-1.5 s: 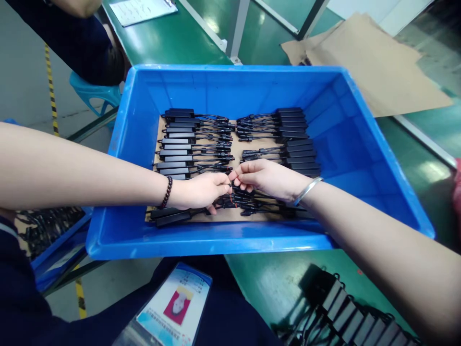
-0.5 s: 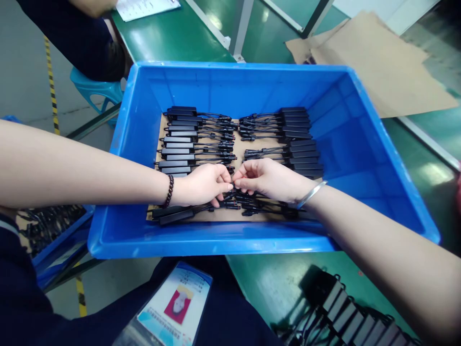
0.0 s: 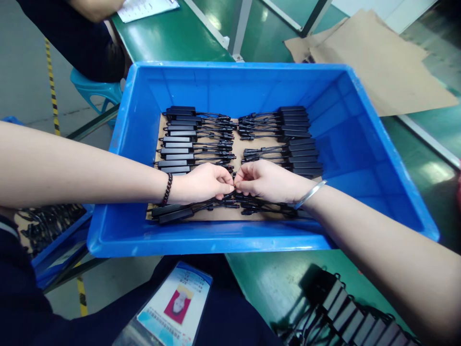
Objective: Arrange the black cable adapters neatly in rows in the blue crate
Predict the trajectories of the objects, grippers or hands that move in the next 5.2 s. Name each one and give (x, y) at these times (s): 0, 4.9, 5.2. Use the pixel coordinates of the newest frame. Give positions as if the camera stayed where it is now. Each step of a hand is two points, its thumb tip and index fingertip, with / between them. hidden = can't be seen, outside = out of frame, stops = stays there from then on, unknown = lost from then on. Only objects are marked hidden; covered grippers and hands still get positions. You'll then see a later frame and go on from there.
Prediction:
left hand: (235, 190)/(233, 190) (259, 102)/(257, 107) (236, 116)/(241, 114)

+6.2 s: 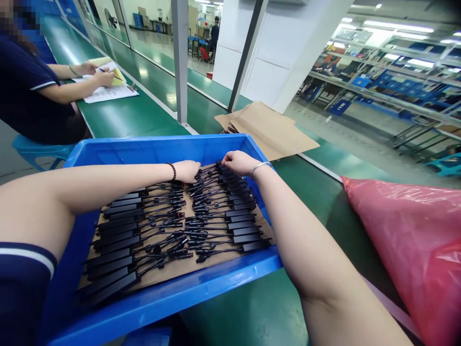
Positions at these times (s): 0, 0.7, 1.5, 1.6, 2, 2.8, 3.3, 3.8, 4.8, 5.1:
black cable adapter: hidden hidden hidden hidden hidden hidden (210, 174) (208, 174) (209, 168) (213, 165)
left hand: (197, 183)/(197, 173) (192, 169)/(191, 170) (213, 162)/(213, 160) (214, 162)/(214, 161) (215, 166)/(215, 165) (200, 171)/(205, 171) (203, 184)/(200, 182) (201, 185)/(203, 180) (204, 167)/(210, 165) (212, 168)/(213, 156)
right hand: (227, 164)/(223, 167) (222, 167)/(219, 168) (217, 160)/(215, 160) (216, 160)/(215, 161) (217, 165)/(216, 168) (221, 168)/(216, 166) (219, 172)/(215, 174) stops

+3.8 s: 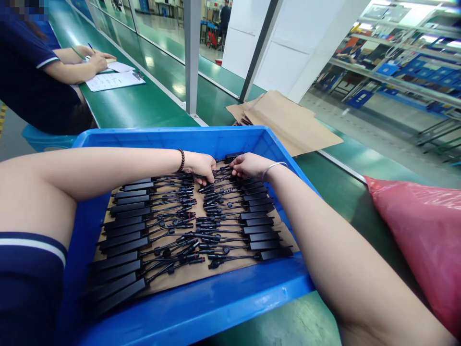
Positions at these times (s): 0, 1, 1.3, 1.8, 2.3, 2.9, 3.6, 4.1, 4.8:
black cable adapter: (222, 170) (223, 163) (227, 161) (227, 161) (228, 158) (229, 160) (228, 160) (233, 164) (231, 158)
left hand: (213, 183)/(215, 177) (217, 163)/(224, 160) (227, 164)/(228, 150) (224, 158)/(223, 152) (226, 154)/(229, 148) (228, 156)/(227, 155) (229, 157)/(228, 157) (231, 165)/(231, 163) (225, 161)/(225, 150)
right hand: (233, 170)/(228, 169) (233, 170)/(229, 169) (234, 169)/(228, 169) (230, 160)/(231, 166) (236, 156)/(232, 150) (232, 154)/(230, 153) (231, 155)/(230, 155) (235, 165)/(234, 165) (238, 154)/(237, 154)

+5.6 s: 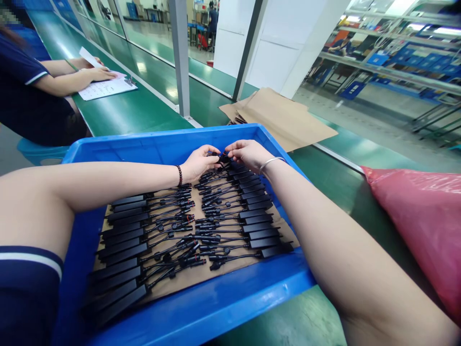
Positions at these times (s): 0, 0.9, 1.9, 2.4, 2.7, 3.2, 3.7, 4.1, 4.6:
left hand: (220, 160)/(219, 153) (218, 161)/(218, 155) (224, 164)/(225, 162) (224, 163)/(223, 162) (225, 160)/(228, 156) (222, 161)/(222, 155) (220, 159)/(220, 155) (221, 159)/(221, 160) (224, 164)/(225, 161)
right hand: (232, 156)/(227, 151) (226, 157)/(224, 155) (227, 164)/(229, 165) (230, 167)/(229, 163) (230, 161)/(229, 160) (231, 154)/(227, 157) (225, 155)/(224, 154) (223, 158)/(223, 158) (227, 166)/(226, 166)

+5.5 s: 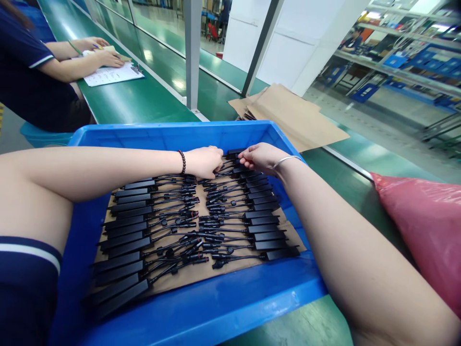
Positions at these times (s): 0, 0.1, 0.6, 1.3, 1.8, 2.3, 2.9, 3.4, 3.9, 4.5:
black cable adapter: (228, 167) (227, 167) (227, 161) (237, 156) (233, 155) (232, 157) (232, 161) (234, 160) hidden hidden
left hand: (214, 176)/(215, 175) (213, 175)/(213, 174) (220, 163)/(216, 162) (234, 156)/(236, 149) (230, 156)/(231, 152) (232, 157)/(232, 155) (232, 160)/(234, 156) (234, 159)/(233, 156) (217, 185)/(216, 183) (227, 166)/(231, 159)
right hand: (241, 158)/(239, 157) (240, 160)/(240, 158) (236, 156)/(239, 157) (239, 152)/(240, 153) (238, 152)/(236, 147) (233, 152)/(231, 153) (237, 154)/(240, 157) (236, 164)/(240, 164) (237, 161)/(241, 159) (240, 161)/(242, 160)

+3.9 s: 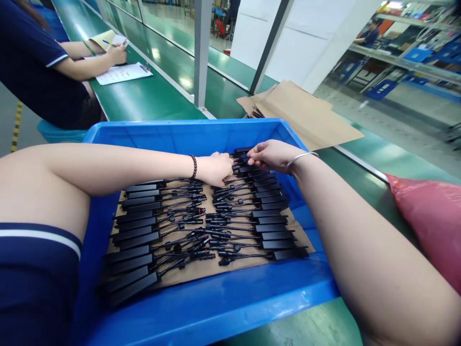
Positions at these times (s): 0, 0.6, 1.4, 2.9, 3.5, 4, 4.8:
black cable adapter: hidden hidden hidden (239, 182) (238, 181) (239, 178) (250, 165)
left hand: (224, 183)/(223, 181) (235, 164)/(239, 157) (242, 160)/(240, 157) (224, 188)/(222, 186) (226, 189)/(229, 185) (230, 177)/(237, 170) (246, 166)/(248, 157)
right hand: (245, 159)/(249, 158) (248, 159)/(250, 159) (244, 157)/(243, 155) (244, 159)/(245, 159) (244, 151)/(249, 158) (245, 159)/(249, 158) (262, 165)/(257, 162)

